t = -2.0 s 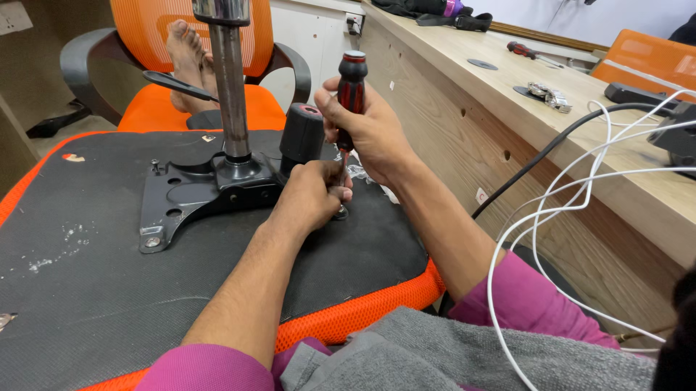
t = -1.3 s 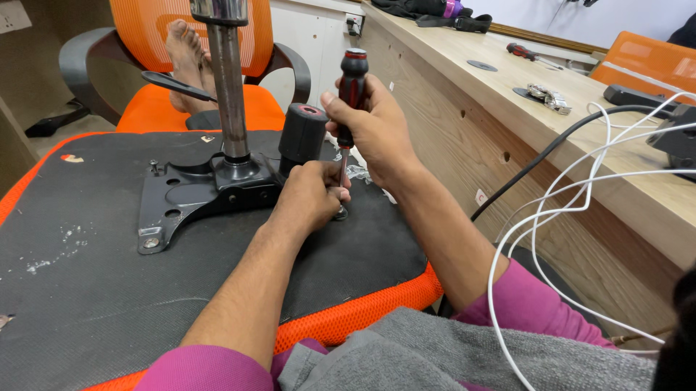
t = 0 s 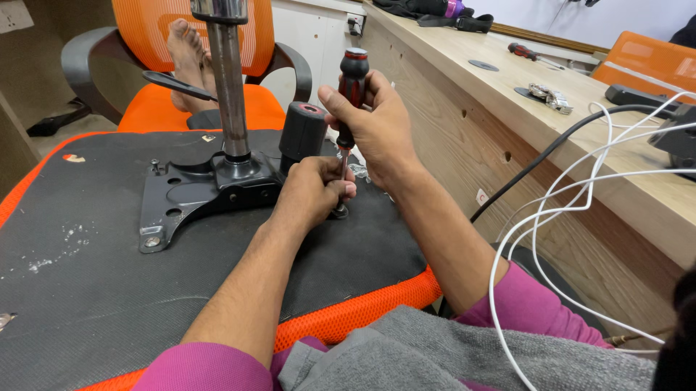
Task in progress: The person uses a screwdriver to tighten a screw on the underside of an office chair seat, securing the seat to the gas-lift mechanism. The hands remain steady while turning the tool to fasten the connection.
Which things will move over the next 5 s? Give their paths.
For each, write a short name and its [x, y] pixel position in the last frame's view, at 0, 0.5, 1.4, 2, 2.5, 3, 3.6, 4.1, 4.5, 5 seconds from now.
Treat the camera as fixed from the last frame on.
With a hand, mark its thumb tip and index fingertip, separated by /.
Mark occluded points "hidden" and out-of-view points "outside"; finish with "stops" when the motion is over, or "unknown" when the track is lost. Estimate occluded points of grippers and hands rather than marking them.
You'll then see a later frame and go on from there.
right hand: [327, 92]/[340, 88] [317, 89]/[334, 104] [325, 80]/[345, 106] [312, 84]/[325, 98] [309, 79]/[324, 100] [326, 68]/[342, 89] [326, 111]/[348, 95] [340, 113]/[329, 101] [348, 119]/[339, 106] [334, 129]/[345, 109]

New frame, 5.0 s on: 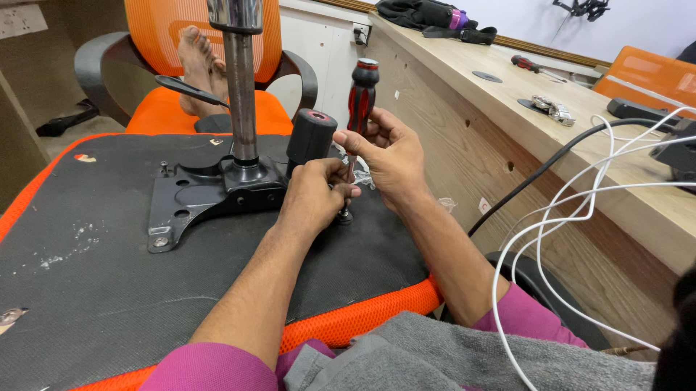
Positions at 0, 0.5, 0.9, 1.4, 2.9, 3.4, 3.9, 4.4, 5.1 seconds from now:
right hand: [341, 137]/[351, 117] [340, 136]/[353, 118] [359, 130]/[347, 114] [359, 122]/[351, 108] [350, 127]/[351, 110] [365, 122]/[349, 113] [356, 124]/[340, 112] [357, 125]/[348, 113] [360, 134]/[343, 117]

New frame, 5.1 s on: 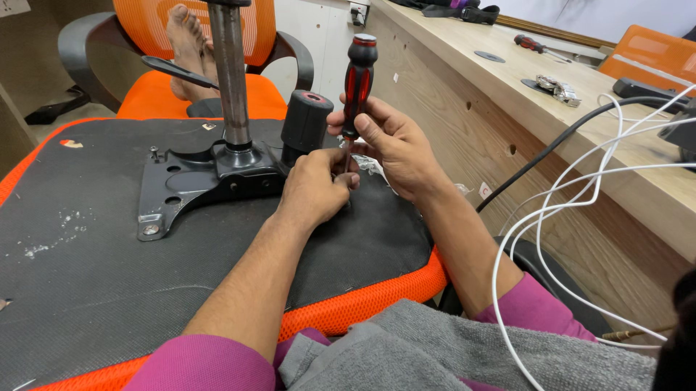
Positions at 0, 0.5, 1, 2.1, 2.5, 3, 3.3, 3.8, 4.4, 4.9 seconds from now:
left hand: [356, 179]/[352, 178] [354, 167]/[353, 160] [356, 173]/[342, 174] [361, 180]/[354, 178] [356, 176]/[350, 175] [359, 174]/[353, 173] [358, 175]/[350, 178] [355, 172]/[350, 170] [356, 171]/[348, 168] [354, 177]/[350, 177]
right hand: [359, 118]/[341, 100] [356, 110]/[351, 91] [350, 111]/[348, 88] [358, 113]/[358, 97] [363, 107]/[349, 97] [363, 109]/[340, 98] [344, 119]/[345, 103] [347, 116]/[342, 101] [345, 120]/[341, 104] [350, 118]/[335, 103]

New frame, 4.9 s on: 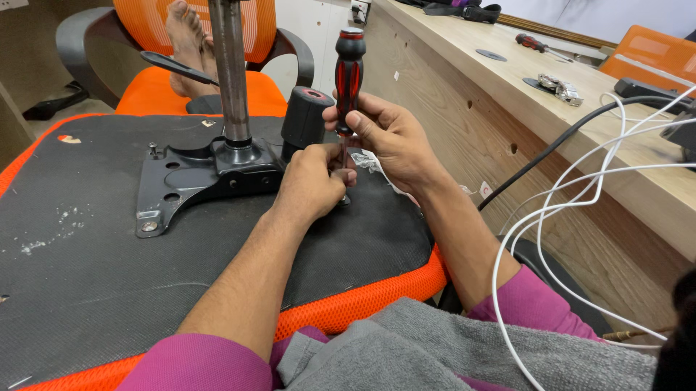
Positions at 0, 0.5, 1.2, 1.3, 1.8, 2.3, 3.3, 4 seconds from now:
right hand: [350, 114]/[334, 99] [351, 104]/[345, 88] [366, 105]/[346, 85] [368, 105]/[349, 90] [354, 106]/[339, 95] [358, 99]/[346, 84] [352, 103]/[348, 81] [351, 102]/[343, 86]

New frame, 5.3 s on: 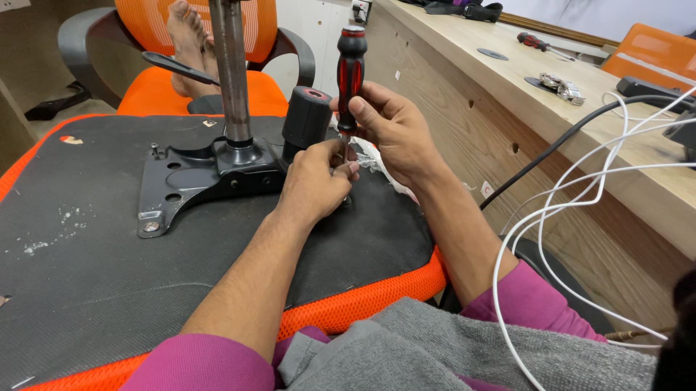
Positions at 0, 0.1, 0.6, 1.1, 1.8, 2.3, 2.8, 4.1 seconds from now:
red and black screwdriver: [348, 101] [352, 102] [348, 103] [360, 100] [354, 99] [358, 98] [362, 99] [354, 98]
right hand: [353, 101]/[339, 91] [365, 104]/[343, 93] [358, 100]/[339, 92] [356, 100]/[354, 77] [356, 110]/[353, 87] [353, 95]/[354, 75] [347, 106]/[354, 86] [350, 105]/[347, 83]

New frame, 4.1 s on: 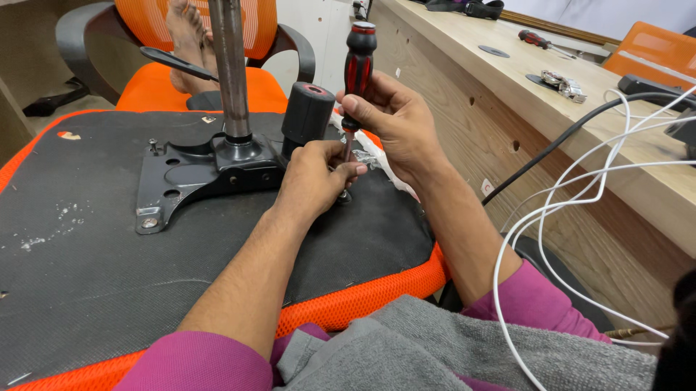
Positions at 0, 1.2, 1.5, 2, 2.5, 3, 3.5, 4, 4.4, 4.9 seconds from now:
left hand: [362, 166]/[352, 172] [357, 169]/[350, 167] [356, 175]/[345, 168] [343, 172]/[343, 172] [350, 178]/[341, 173] [352, 181]/[336, 181] [356, 183]/[337, 181] [352, 178]/[340, 173] [357, 182]/[335, 182] [354, 187]/[340, 184]
right hand: [351, 102]/[348, 80] [337, 137]/[342, 119] [339, 145]/[339, 115] [339, 157]/[334, 133] [346, 155]/[339, 133] [342, 147]/[341, 123] [341, 150]/[343, 117] [345, 149]/[339, 128] [344, 149]/[340, 143] [351, 136]/[345, 124]

